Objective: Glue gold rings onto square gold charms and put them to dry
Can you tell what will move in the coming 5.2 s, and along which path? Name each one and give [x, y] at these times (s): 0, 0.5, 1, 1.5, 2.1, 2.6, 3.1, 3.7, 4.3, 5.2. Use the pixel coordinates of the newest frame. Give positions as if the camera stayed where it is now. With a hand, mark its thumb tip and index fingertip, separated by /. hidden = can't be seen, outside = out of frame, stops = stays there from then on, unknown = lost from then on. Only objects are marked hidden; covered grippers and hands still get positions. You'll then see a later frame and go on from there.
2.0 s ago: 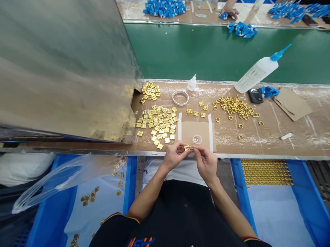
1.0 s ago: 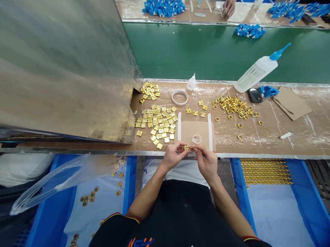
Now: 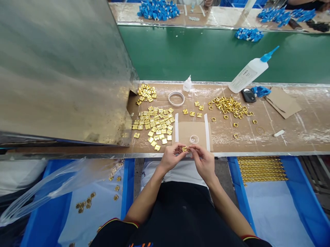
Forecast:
thin glue applicator stick: [189, 148] [198, 140] [196, 138] [200, 138] [190, 147] stops
right hand: [191, 148]/[187, 148] [203, 141]/[198, 141] [199, 138]/[193, 139] [207, 136]/[203, 138] [194, 146]/[190, 147] [193, 148]/[187, 148] stops

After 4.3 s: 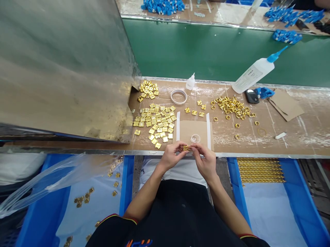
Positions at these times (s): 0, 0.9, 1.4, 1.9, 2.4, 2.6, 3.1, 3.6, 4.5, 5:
thin glue applicator stick: [190, 147] [190, 146] [190, 146] [191, 146] [196, 137] [196, 138] [196, 137] [200, 138] [191, 147] [190, 147]
right hand: [193, 147]/[188, 148] [192, 147]/[188, 148] [192, 147]/[189, 147] [195, 145]/[191, 145] [200, 137]/[194, 137] [201, 138]/[195, 140] [199, 137]/[193, 138] [205, 135]/[200, 137] [196, 146]/[192, 146] [194, 147]/[190, 146]

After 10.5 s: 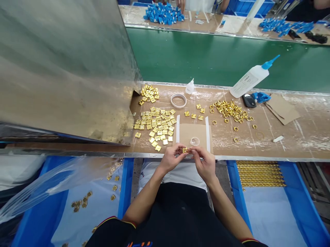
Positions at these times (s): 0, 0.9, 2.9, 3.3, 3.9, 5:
square gold charm: [185, 150] [184, 150] outside [87, 216] [172, 172] [163, 161]
thin glue applicator stick: [189, 150] [199, 145] hidden hidden hidden hidden
gold ring: hidden hidden hidden outside [192, 170] [176, 162]
right hand: [193, 150]/[187, 150] [206, 144]/[201, 144] unknown

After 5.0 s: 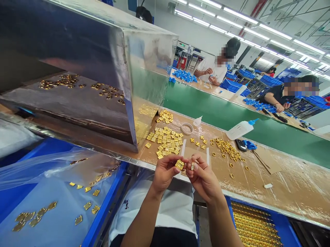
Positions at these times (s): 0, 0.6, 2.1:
square gold charm: [179, 165] [186, 166] [186, 163]
left hand: [180, 170]/[182, 158] [189, 170]/[189, 160] [191, 168]/[189, 159]
right hand: [193, 165]/[192, 161] [193, 166]/[193, 162] [189, 163]/[185, 165]

